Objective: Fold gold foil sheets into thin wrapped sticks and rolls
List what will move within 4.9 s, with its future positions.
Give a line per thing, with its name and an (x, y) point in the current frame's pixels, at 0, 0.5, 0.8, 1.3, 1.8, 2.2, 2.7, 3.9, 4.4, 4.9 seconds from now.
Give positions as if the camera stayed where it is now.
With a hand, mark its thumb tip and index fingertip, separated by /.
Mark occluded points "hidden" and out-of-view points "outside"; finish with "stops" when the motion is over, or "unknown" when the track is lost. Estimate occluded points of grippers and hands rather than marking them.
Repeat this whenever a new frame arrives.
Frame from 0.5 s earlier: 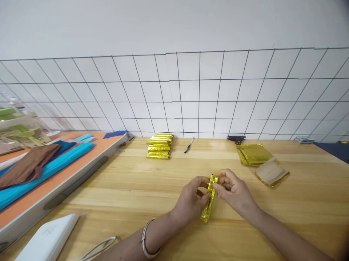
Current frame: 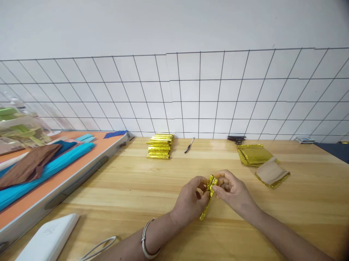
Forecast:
folded gold foil stick: (208, 196) (210, 197) (211, 197) (212, 197) (212, 197) (212, 197) (212, 189) (204, 175) (205, 183) (212, 188)
left hand: (208, 192)/(211, 185) (208, 193)/(211, 189) (208, 194)/(211, 190) (208, 194)/(211, 190) (209, 194)/(211, 191) (209, 195)/(213, 193) (211, 196)/(213, 189) (209, 184)/(208, 175) (212, 189)/(212, 185) (217, 197)/(218, 195)
right hand: (214, 187)/(215, 180) (214, 186)/(218, 180) (214, 186)/(218, 180) (214, 185)/(217, 177) (214, 185)/(216, 175) (214, 185)/(215, 174) (218, 183)/(218, 176) (214, 185)/(211, 183) (211, 200)/(212, 204) (221, 184)/(215, 178)

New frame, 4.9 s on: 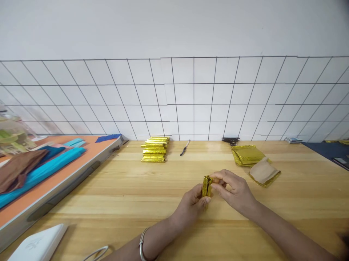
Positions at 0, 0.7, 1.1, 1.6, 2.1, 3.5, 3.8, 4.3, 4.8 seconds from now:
folded gold foil stick: (207, 188) (206, 197) (206, 197) (205, 198) (206, 197) (205, 197) (205, 197) (205, 196) (206, 193)
left hand: (211, 198)/(212, 195) (203, 191)/(208, 179) (203, 190)/(208, 185) (205, 190)/(207, 187) (204, 189)/(207, 186) (204, 188)/(206, 184) (206, 190)/(206, 183) (206, 189)/(203, 190) (208, 189)/(205, 192)
right hand: (215, 185)/(210, 179) (213, 186)/(211, 184) (213, 187)/(210, 184) (212, 186)/(211, 183) (212, 187)/(211, 183) (211, 186)/(210, 184) (211, 186)/(210, 184) (211, 187)/(210, 184) (215, 184)/(215, 185)

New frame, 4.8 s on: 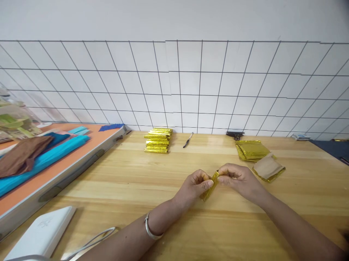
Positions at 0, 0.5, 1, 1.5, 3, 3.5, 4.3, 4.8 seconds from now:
folded gold foil stick: (210, 186) (213, 163) (207, 165) (207, 167) (209, 174) stops
left hand: (213, 182)/(208, 184) (201, 173)/(197, 167) (192, 166)/(192, 166) (193, 169)/(191, 170) (199, 176)/(201, 174) (199, 177)/(201, 174) (197, 179)/(199, 177) (197, 181)/(199, 176)
right hand: (220, 177)/(220, 179) (231, 162)/(231, 162) (223, 170)/(224, 171) (222, 172)/(225, 173) (218, 175)/(219, 176) (219, 177)/(217, 174) (216, 180)/(215, 172) (219, 180)/(215, 175)

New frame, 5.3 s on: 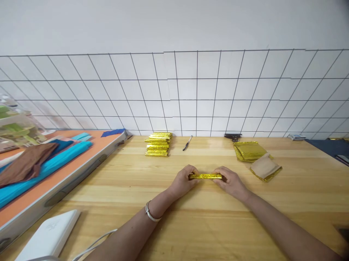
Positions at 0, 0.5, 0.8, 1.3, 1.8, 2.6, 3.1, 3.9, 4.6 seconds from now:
folded gold foil stick: (206, 176) (204, 176) (202, 172) (150, 146) (154, 147) (156, 151) (156, 151) (158, 145) (157, 141)
left hand: (197, 180)/(197, 176) (198, 180)/(197, 175) (195, 176)/(193, 171) (145, 149)/(147, 150) (137, 148)/(140, 152) (147, 151)/(143, 154) (158, 160)/(154, 163) (155, 159)/(159, 156) (156, 151)/(158, 149)

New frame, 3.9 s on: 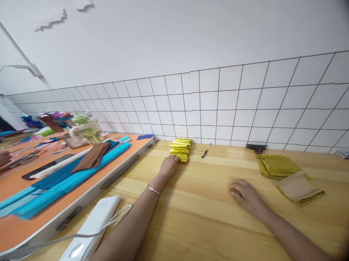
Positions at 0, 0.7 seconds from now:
left hand: (177, 163)/(180, 161) (178, 156)/(180, 154)

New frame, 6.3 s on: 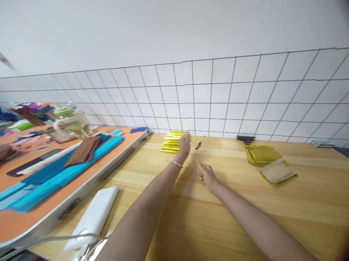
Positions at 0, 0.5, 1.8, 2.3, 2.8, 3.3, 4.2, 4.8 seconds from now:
brown-backed gold foil sheet: (278, 173) (278, 173) (258, 161) (260, 162) (260, 160) (257, 159) (247, 157) (249, 157)
left hand: (190, 133)/(195, 137) (215, 148)/(215, 153) (245, 154)/(243, 155) (248, 154)/(243, 154) (246, 152)/(244, 153) unknown
right hand: (199, 163)/(204, 174) (208, 166)/(209, 177) (269, 164)/(266, 160) (277, 158)/(271, 158) (278, 158)/(272, 158) (278, 157)/(273, 160) (262, 159)/(267, 160) (261, 162)/(262, 152)

